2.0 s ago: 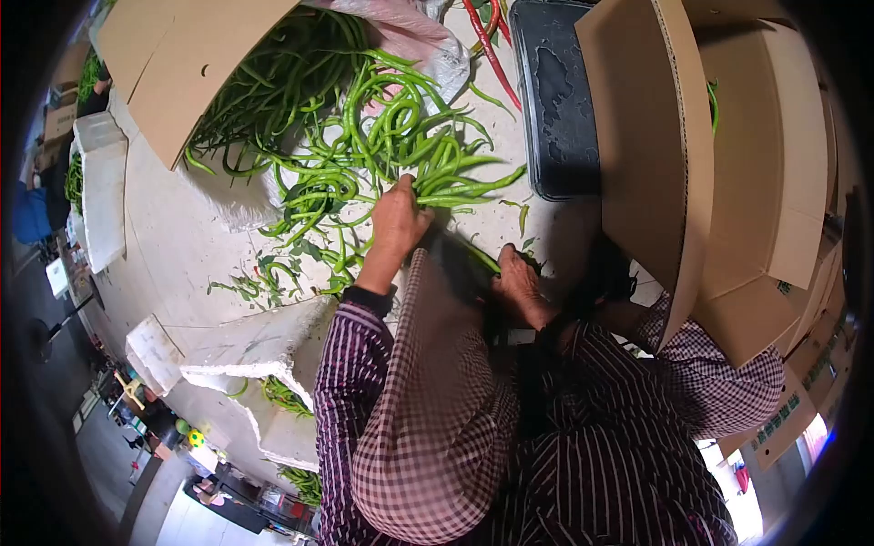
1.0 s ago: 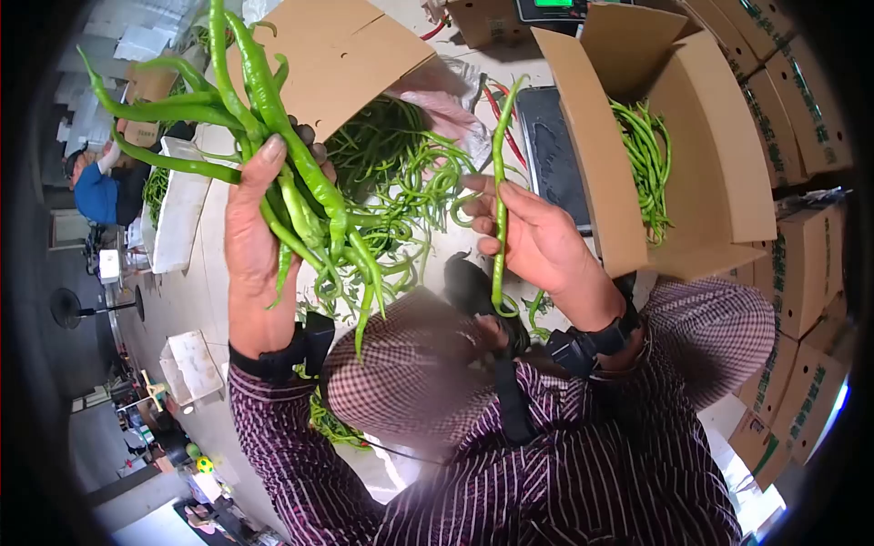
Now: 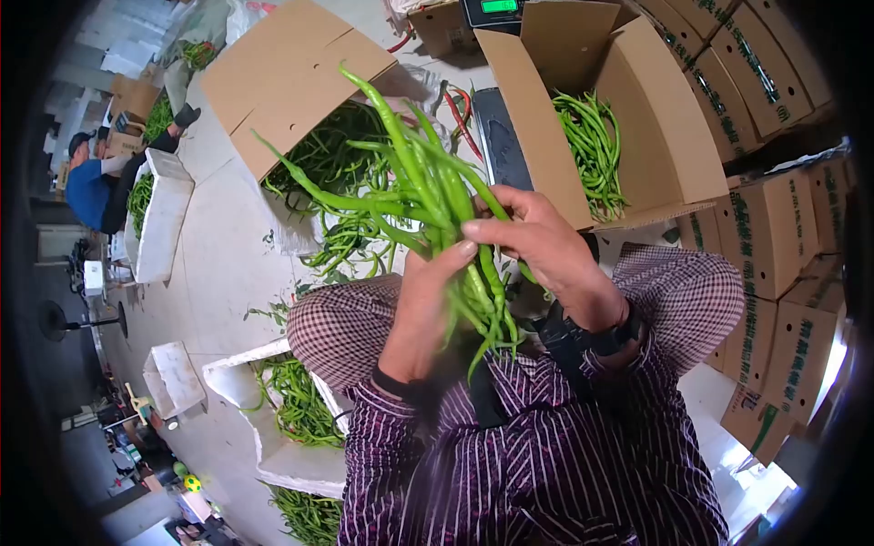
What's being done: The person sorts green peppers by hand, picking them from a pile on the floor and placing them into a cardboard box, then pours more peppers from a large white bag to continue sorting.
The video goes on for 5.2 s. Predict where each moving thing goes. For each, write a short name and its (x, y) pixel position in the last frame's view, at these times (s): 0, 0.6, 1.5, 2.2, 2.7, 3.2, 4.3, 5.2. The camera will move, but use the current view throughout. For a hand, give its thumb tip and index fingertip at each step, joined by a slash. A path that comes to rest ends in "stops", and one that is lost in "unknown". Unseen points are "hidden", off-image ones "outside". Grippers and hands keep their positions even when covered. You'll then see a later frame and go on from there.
bunch of long green peppers: (444, 218) (441, 226) (427, 229) (423, 238) (443, 240) (451, 244) (440, 241) (435, 243)
small bunch of green peppers: (494, 205) (490, 170) (572, 167) hidden hidden hidden hidden hidden
small bunch of green peppers: hidden hidden hidden hidden (476, 203) (497, 189) (538, 181) (494, 209)
left hand: (468, 245)/(464, 210) (477, 247)/(465, 219) (452, 230)/(443, 218) (437, 238)/(439, 211) (474, 253)/(469, 220) (476, 256)/(477, 216) (453, 231)/(448, 223) (432, 224)/(455, 214)
right hand: (472, 227)/(461, 211) (465, 202)/(466, 198) (568, 180)/(530, 153) (592, 112)/(588, 91) (466, 203)/(454, 202) (482, 185)/(467, 194) (509, 180)/(493, 170) (483, 221)/(477, 224)

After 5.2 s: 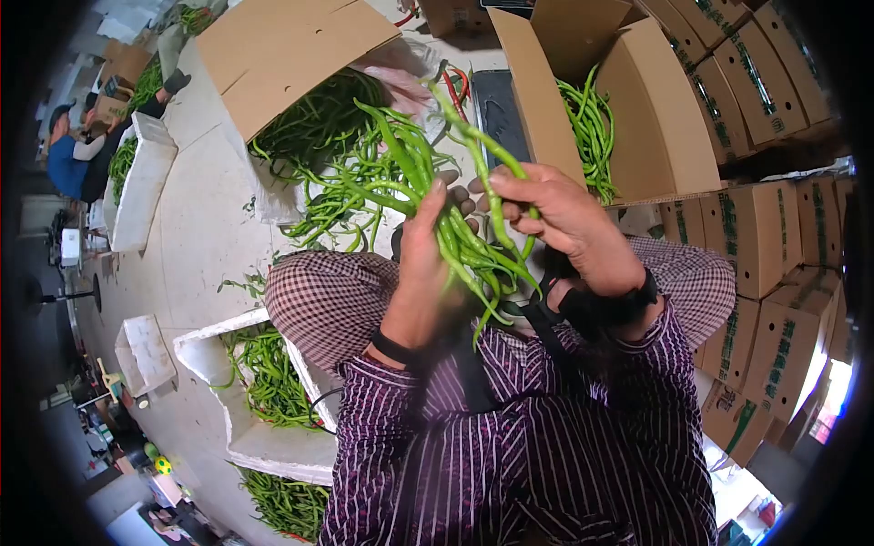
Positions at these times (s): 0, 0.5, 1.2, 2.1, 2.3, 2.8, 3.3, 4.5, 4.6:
bunch of long green peppers: (434, 205) (428, 200) (452, 212) (448, 221) (436, 212) (444, 210) (470, 214) (439, 207) (444, 212)
small bunch of green peppers: (503, 171) (517, 95) (517, 147) (498, 174) (530, 151) (573, 153) (492, 226) (554, 194) (528, 207)
left hand: (434, 184)/(456, 178) (415, 186)/(448, 175) (452, 183)/(475, 172) (448, 184)/(459, 179) (436, 180)/(451, 175) (432, 179)/(461, 168) (463, 189)/(477, 184) (431, 179)/(442, 155) (431, 178)/(440, 156)
right hand: (492, 180)/(483, 185) (487, 98)/(473, 112) (510, 155)/(503, 159) (488, 205)/(483, 209) (518, 178)/(495, 174) (561, 163)/(552, 155) (471, 246)/(472, 212) (542, 210)/(528, 193) (509, 231)/(500, 215)

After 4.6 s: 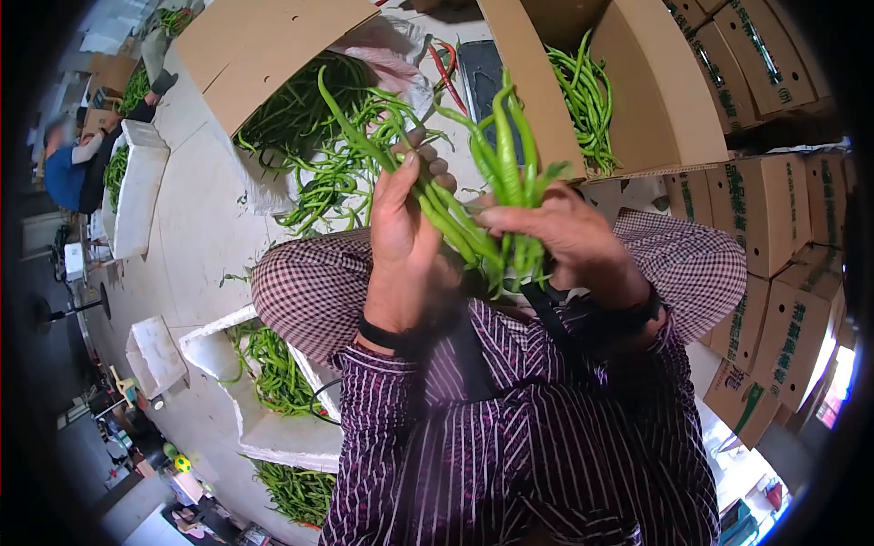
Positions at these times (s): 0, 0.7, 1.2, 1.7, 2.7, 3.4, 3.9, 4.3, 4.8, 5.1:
bunch of long green peppers: (426, 194) (524, 194) (495, 182) (390, 186) (486, 212) (435, 207) (441, 208) (446, 208) (459, 210) (465, 211)
single curved green pepper: hidden hidden hidden hidden hidden (559, 208) (146, 406) hidden hidden hidden
left hand: (409, 159)/(418, 134) (438, 167)/(448, 144) (463, 197)/(466, 177) (416, 187)/(421, 163) (506, 243)/(507, 192) (441, 197)/(447, 155) (426, 184)/(435, 163) (439, 203)/(453, 164) (473, 210)/(477, 158) (466, 210)/(463, 160)
right hand: (496, 212)/(487, 194) (525, 193)/(500, 176) (484, 199)/(468, 175) (460, 282)/(440, 224) (543, 192)/(537, 151) (606, 189)/(596, 153) (168, 306)/(221, 264) (482, 184)/(474, 161) (491, 216)/(476, 177) (477, 233)/(458, 207)

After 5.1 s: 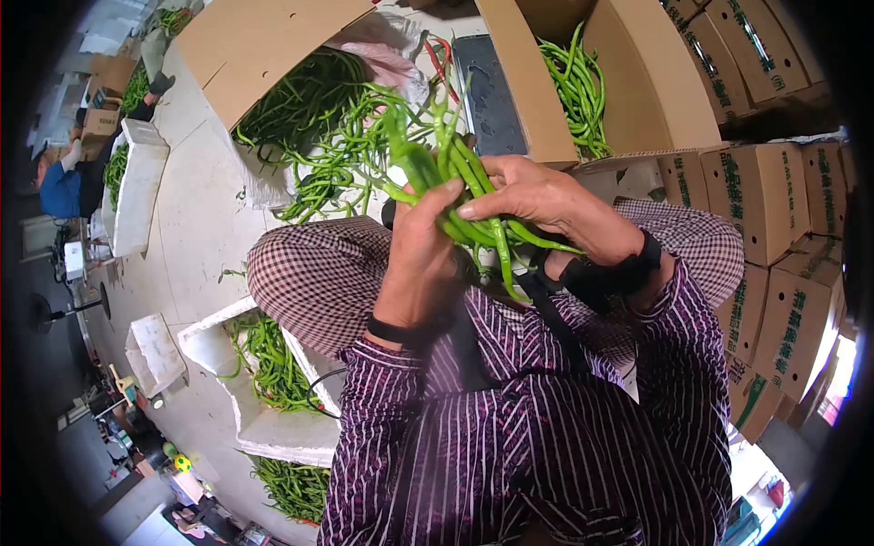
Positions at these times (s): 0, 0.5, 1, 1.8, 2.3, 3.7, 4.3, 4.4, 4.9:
bunch of long green peppers: (453, 191) (457, 188) (447, 170) (505, 138) (627, 13) hidden hidden hidden hidden
handful of curly green peppers: hidden hidden hidden hidden hidden (399, 186) (420, 185) (430, 187) (430, 156)
left hand: (454, 188)/(452, 143) (437, 171)/(449, 147) (450, 168)/(441, 141) (504, 177)/(474, 127) (234, 193)/(245, 167) (349, 228)/(342, 222) (368, 199)/(361, 191) (380, 198)/(373, 193) (400, 144)/(394, 130)
right hand: (465, 211)/(447, 188) (476, 197)/(444, 167) (459, 230)/(448, 195) (492, 173)/(476, 149) (619, 12)/outside (419, 196)/(423, 187) (415, 200)/(422, 195) (412, 199)/(421, 196) (425, 142)/(422, 145)

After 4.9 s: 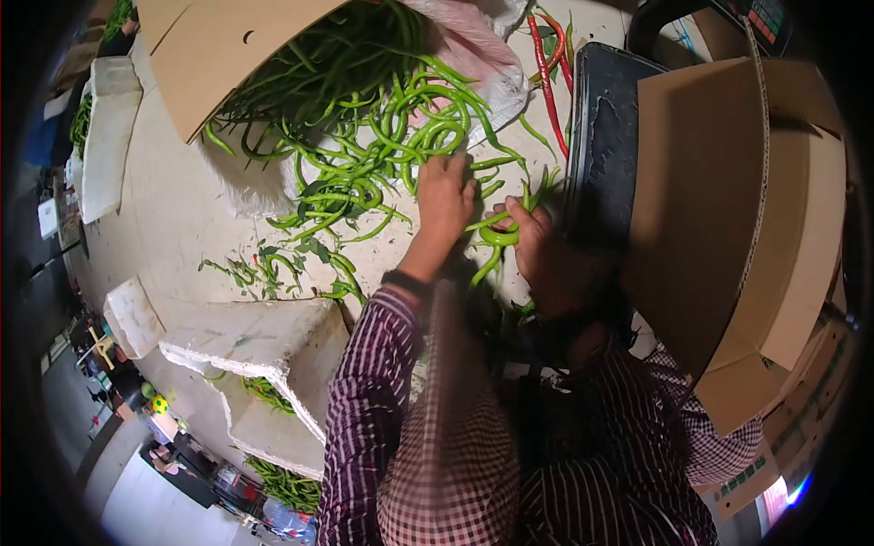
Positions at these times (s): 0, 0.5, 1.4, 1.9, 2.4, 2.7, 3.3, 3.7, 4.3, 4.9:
handful of curly green peppers: (512, 225) (522, 242) (552, 224) (575, 361) (601, 434) (614, 472) (652, 510) (627, 492) (584, 495) (498, 543)
handful of curled green peppers: hidden hidden (413, 171) (349, 312) (383, 495) hidden hidden hidden hidden hidden
left hand: (467, 182)/(463, 158) (462, 179)/(467, 148) (381, 167)/(384, 147) (318, 341)/(318, 238) (415, 533)/(420, 425) unknown
right hand: (510, 201)/(502, 201) (524, 224)/(524, 233) (542, 213)/(539, 216) (577, 351)/(561, 324) (594, 442)/(578, 416) (619, 466)/(613, 454) (648, 523)/(635, 504) (653, 487)/(632, 470) (641, 478)/(612, 476) outside

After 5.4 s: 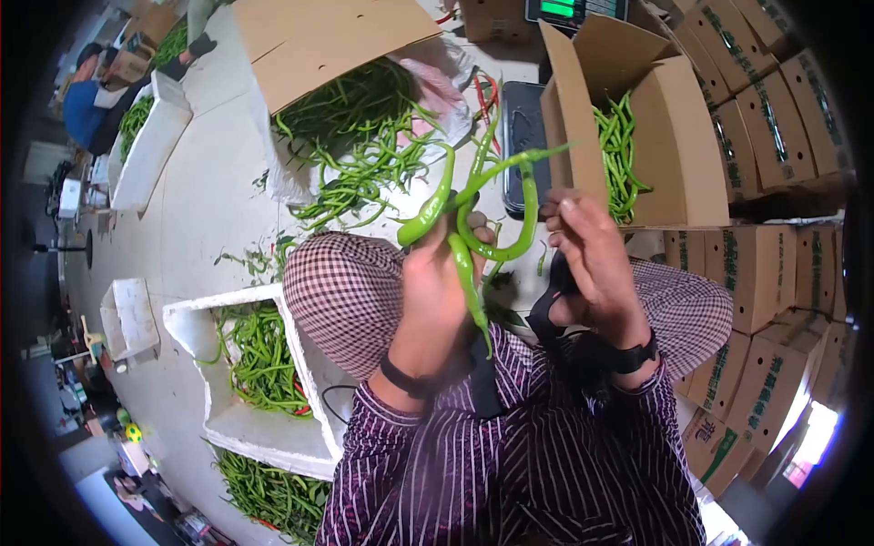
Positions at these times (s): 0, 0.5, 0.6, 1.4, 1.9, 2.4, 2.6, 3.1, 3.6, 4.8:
handful of curly green peppers: (467, 218) (519, 221) (538, 218) (571, 203) (694, 98) hidden hidden hidden hidden hidden
left hand: (436, 212)/(451, 195) (491, 231)/(506, 213) (498, 241)/(507, 220) (537, 235)/(520, 192) (350, 163)/(355, 154) (379, 196)/(382, 192) (377, 206)/(378, 204) (378, 179)/(374, 166) (407, 197)/(407, 178) (333, 256)/(327, 253)
right hand: (563, 204)/(543, 197) (548, 191)/(526, 182) (574, 179)/(554, 176) (565, 204)/(548, 207) (695, 82)/(683, 87) (673, 100)/(667, 107) (655, 107)/(637, 104) (459, 248)/(456, 242) (463, 239)/(462, 242) (472, 247)/(471, 249)

